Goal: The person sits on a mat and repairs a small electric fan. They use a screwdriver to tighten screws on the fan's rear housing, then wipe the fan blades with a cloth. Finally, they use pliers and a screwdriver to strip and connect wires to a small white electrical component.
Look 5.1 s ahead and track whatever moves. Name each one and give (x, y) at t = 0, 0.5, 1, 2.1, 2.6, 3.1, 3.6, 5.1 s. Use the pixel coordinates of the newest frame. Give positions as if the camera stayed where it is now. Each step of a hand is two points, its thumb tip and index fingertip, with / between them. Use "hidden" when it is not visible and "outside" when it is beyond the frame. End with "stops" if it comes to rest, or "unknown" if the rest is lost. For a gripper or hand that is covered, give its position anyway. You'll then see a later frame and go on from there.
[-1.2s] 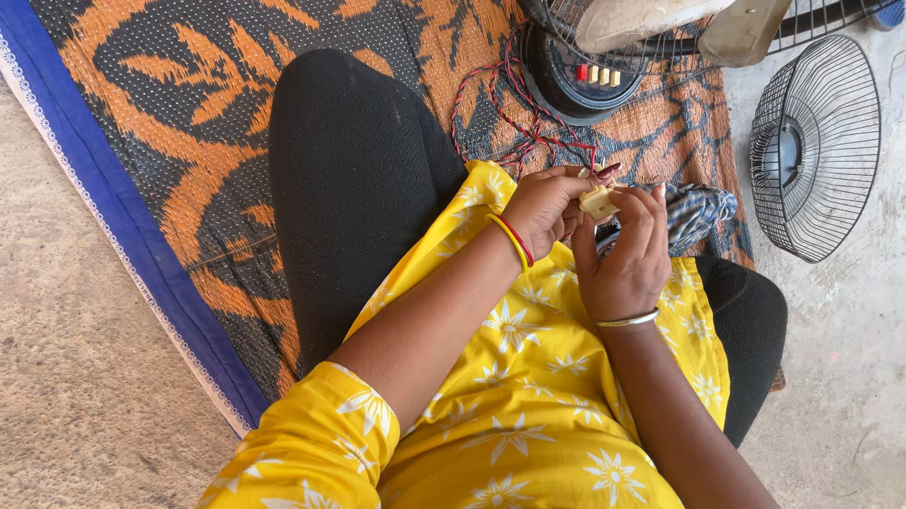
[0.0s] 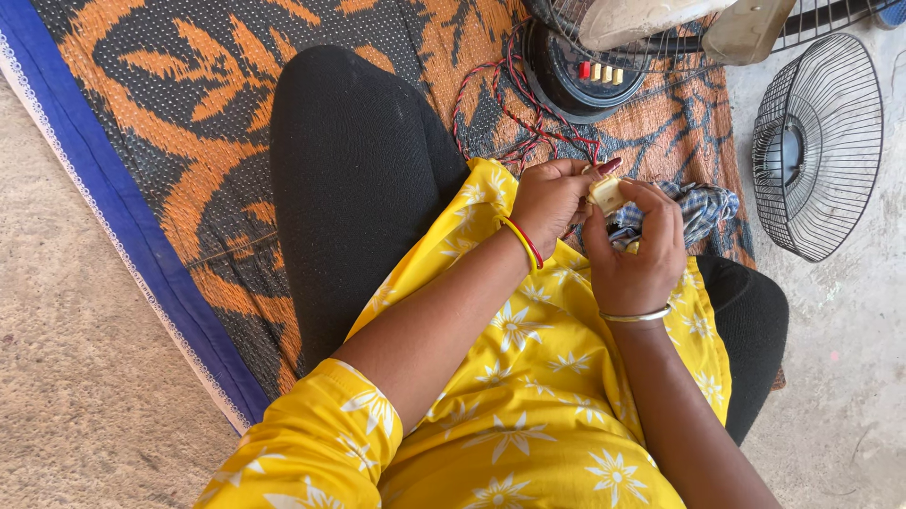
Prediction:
left hand: (601, 168)/(605, 175) (591, 176)/(607, 178) (589, 171)/(602, 177) (595, 168)/(607, 175) (593, 163)/(605, 176) (594, 171)/(607, 175) (597, 170)/(611, 177) (608, 195)/(616, 191)

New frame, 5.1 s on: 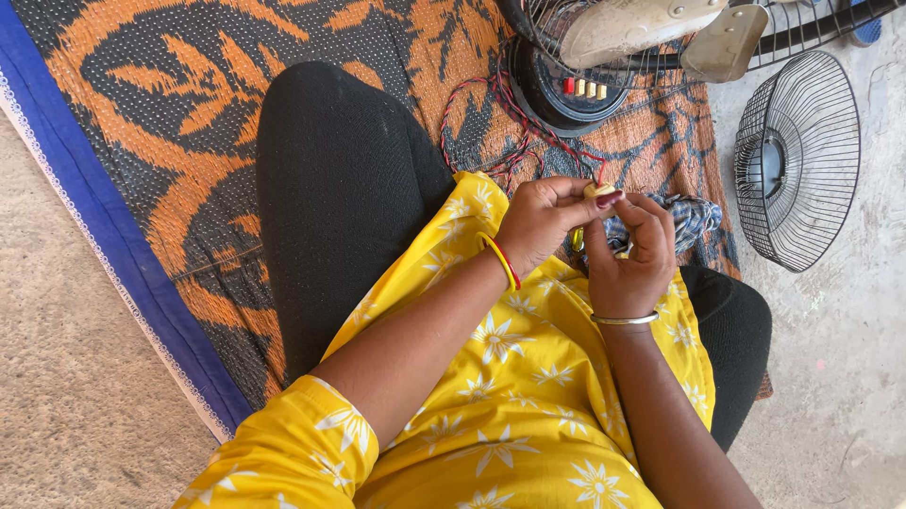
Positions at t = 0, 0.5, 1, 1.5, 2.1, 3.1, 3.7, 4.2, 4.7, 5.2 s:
small white electrical plug: (602, 195) (592, 197) (581, 202) (579, 212) (540, 210) (578, 227) (618, 234) (625, 268) (612, 253) (530, 140)
red and black twisted wire: (512, 134) (514, 133) (513, 139) (520, 142) (536, 139) (534, 145) (550, 166) (560, 181) (555, 175) (543, 191)
left hand: (602, 202)/(610, 197) (591, 191)/(600, 193) (579, 190)/(591, 199) (570, 203)/(581, 208) (547, 203)/(549, 204) (581, 222)/(583, 221) (621, 235)/(622, 230) (630, 264)/(627, 266) (619, 250)/(613, 252) (536, 142)/(537, 131)
right hand: (591, 214)/(614, 206) (586, 221)/(609, 196) (574, 232)/(609, 203) (565, 232)/(609, 215) (578, 251)/(603, 243) (638, 256)/(636, 249) (727, 295)/(727, 293) (724, 310)/(725, 304) (742, 259)/(833, 227) outside

